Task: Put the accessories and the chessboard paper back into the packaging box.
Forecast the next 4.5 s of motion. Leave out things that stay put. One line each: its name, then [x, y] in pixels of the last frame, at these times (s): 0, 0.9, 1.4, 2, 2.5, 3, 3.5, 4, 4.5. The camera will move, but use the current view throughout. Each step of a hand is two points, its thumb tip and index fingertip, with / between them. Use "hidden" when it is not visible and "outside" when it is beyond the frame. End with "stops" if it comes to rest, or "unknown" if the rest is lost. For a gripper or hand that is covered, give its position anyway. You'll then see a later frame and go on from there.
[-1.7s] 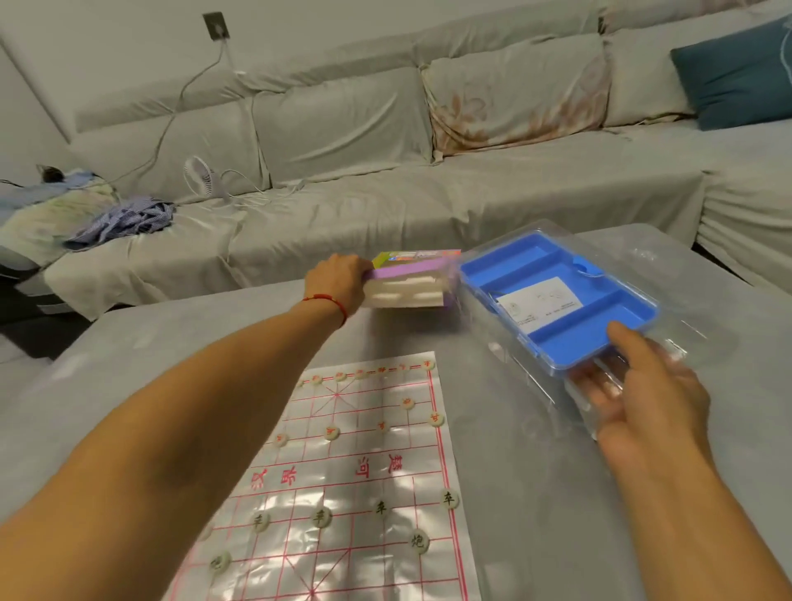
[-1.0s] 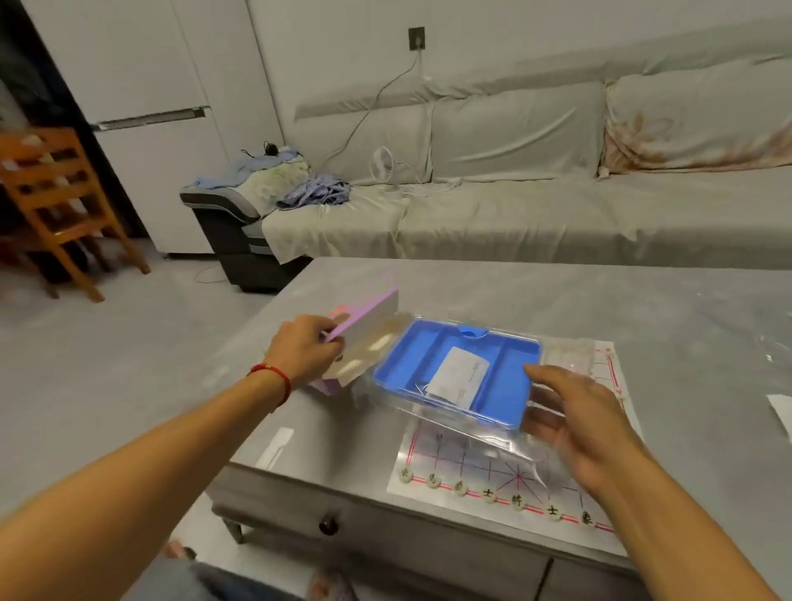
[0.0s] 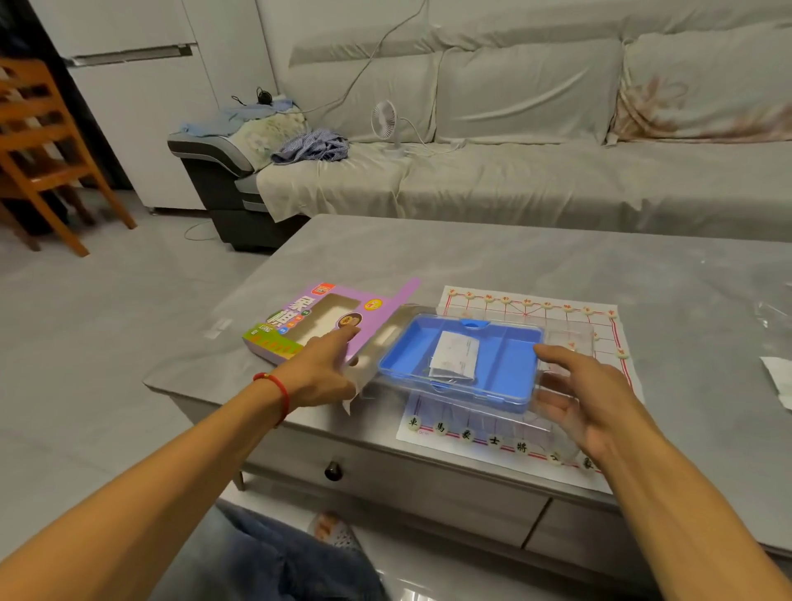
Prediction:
purple cardboard packaging box: [324, 325] [344, 327] [373, 342] [348, 308] [344, 301] [348, 302] [345, 301] [346, 290] [344, 293]
blue case in clear plastic tray: [464, 364] [431, 364] [392, 358] [350, 328] [341, 295] [350, 314] hidden hidden hidden
left hand: [351, 388]/[362, 323] [352, 336]/[371, 336] [342, 336]/[363, 326] [283, 286]/[305, 282] [262, 280]/[294, 260] [278, 302]/[285, 268] [260, 246]/[276, 239] [281, 234]/[288, 229] [272, 241]/[287, 229]
right hand: [532, 349]/[534, 341] [481, 360]/[474, 350] [414, 354]/[419, 370] [409, 284]/[422, 275] [404, 247]/[427, 243] [435, 287]/[427, 268] [421, 240]/[406, 209] [413, 224]/[399, 207] [411, 216]/[398, 203]

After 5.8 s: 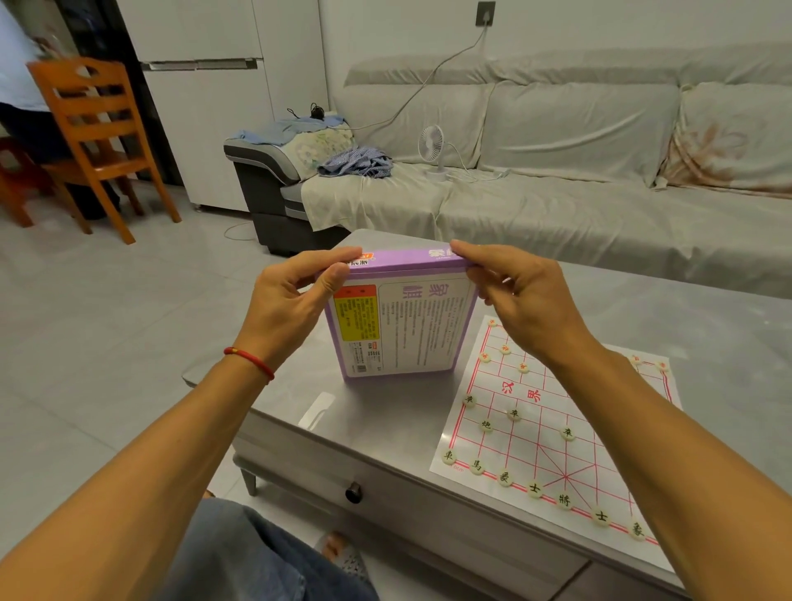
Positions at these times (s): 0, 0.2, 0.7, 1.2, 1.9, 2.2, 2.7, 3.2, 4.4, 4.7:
purple cardboard packaging box: [402, 317] [402, 316] [413, 314] [412, 315] [412, 314] [410, 315] [410, 314] [414, 318] [356, 293] [348, 282]
left hand: [342, 265]/[353, 247] [355, 258]/[358, 252] [417, 266]/[414, 236] [410, 252]/[409, 231] [410, 253]/[410, 234] [409, 251]/[410, 235] [418, 259]/[415, 236] [414, 281]/[404, 241] [343, 330]/[331, 309] [336, 323]/[326, 297]
right hand: [476, 270]/[460, 241] [475, 274]/[460, 234] [476, 265]/[484, 251] [477, 255]/[484, 255] [477, 253]/[477, 246] [473, 257]/[466, 251] [480, 243]/[480, 251] [481, 259]/[473, 250] [369, 346]/[368, 316] [364, 331]/[363, 305]

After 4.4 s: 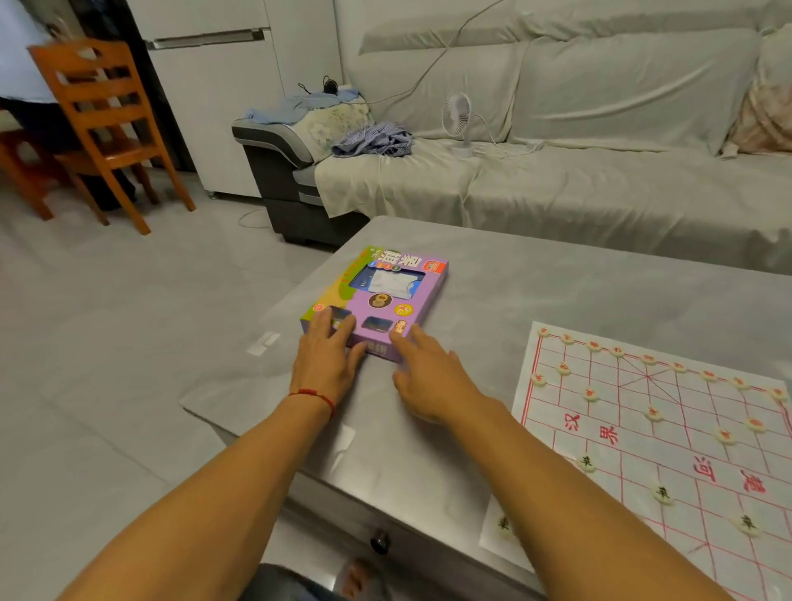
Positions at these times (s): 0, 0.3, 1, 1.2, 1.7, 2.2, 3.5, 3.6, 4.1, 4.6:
purple cardboard packaging box: [379, 297] [368, 285] [361, 283] stops
blue case in clear plastic tray: [389, 281] [377, 269] stops
round chess piece with red character: [543, 331] [543, 331] [543, 331] [543, 331] [545, 327] [548, 332] [536, 332] [536, 332] [535, 332] [560, 290]
left hand: [363, 343]/[349, 316] [355, 333]/[343, 302] [517, 348]/[530, 319] [524, 341]/[538, 320] [517, 347]/[537, 322] [559, 325]/[555, 319] [547, 334]/[542, 320] [543, 334]/[547, 315] [548, 333]/[539, 323] [528, 324]/[536, 316]
right hand: [396, 368]/[393, 329] [389, 346]/[386, 313] outside outside outside/[787, 384] outside/[781, 381] [766, 393]/[781, 382] [765, 393]/[779, 379] [765, 394]/[779, 385] outside/[791, 384]

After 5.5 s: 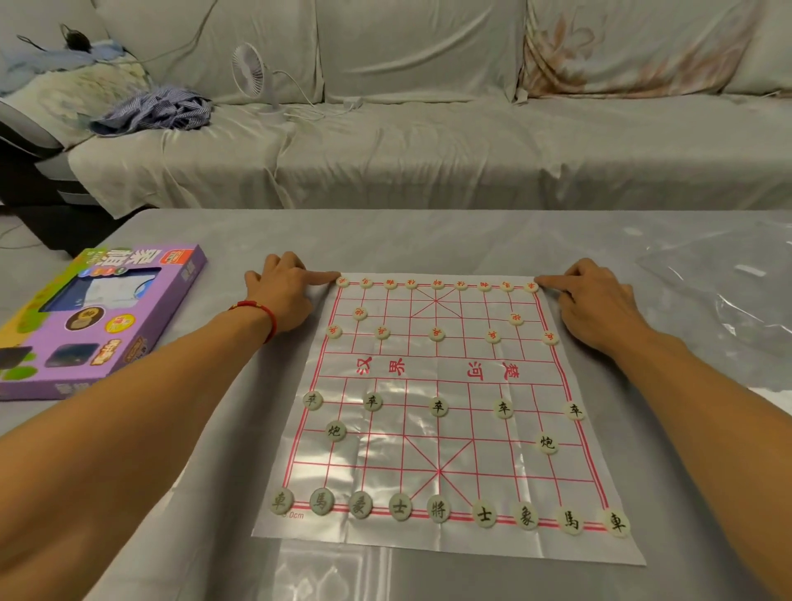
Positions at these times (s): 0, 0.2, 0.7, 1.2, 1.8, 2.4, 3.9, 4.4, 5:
white chessboard sheet with red grid: [438, 369] [438, 352] [438, 347] [415, 344] stops
clear plastic wrapper: [728, 279] [728, 279] [728, 279] [728, 279] [737, 298] [618, 320] [110, 536] outside outside
white paper tissue: [775, 398] [775, 398] [775, 398] [775, 398] [775, 398] [753, 415] outside outside outside
left hand: [309, 287]/[338, 269] [316, 274]/[343, 258] [297, 269]/[339, 256] [399, 338]/[439, 314] [715, 384]/[707, 349] [626, 411]/[592, 291] outside outside outside
right hand: [555, 285]/[539, 273] [551, 273]/[537, 261] [564, 271]/[543, 257] [720, 340]/[715, 304] outside outside outside outside outside

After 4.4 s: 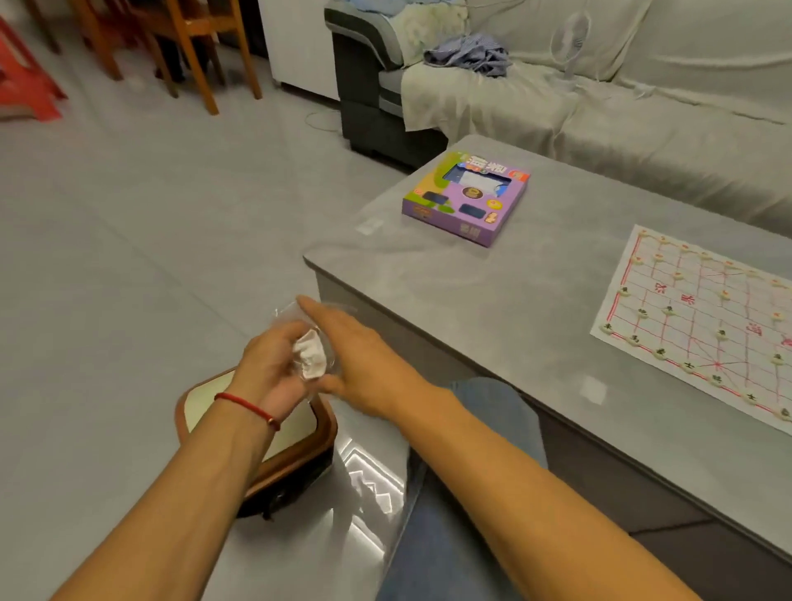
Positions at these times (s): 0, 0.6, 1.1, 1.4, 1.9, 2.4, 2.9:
clear plastic wrapper: [303, 341] [327, 402] [354, 391] [290, 429] [276, 439] hidden hidden
white paper tissue: [309, 354] [313, 407] [338, 392] [282, 418] [265, 434] hidden hidden
cream trash bin swing lid: [254, 419] [252, 409] [254, 404] [245, 397] [248, 396] [253, 410] [249, 415]
left hand: [317, 330]/[324, 318] [258, 452]/[251, 390] [252, 435]/[250, 381] [243, 410]/[246, 385] [248, 415]/[241, 391] [265, 436]/[241, 395] [267, 464]/[254, 423]
right hand: [308, 381]/[302, 299] [313, 421]/[313, 397] [330, 409]/[343, 385] [280, 433]/[294, 409] [254, 453]/[289, 408] [293, 464]/[280, 440] [351, 437]/[328, 432]

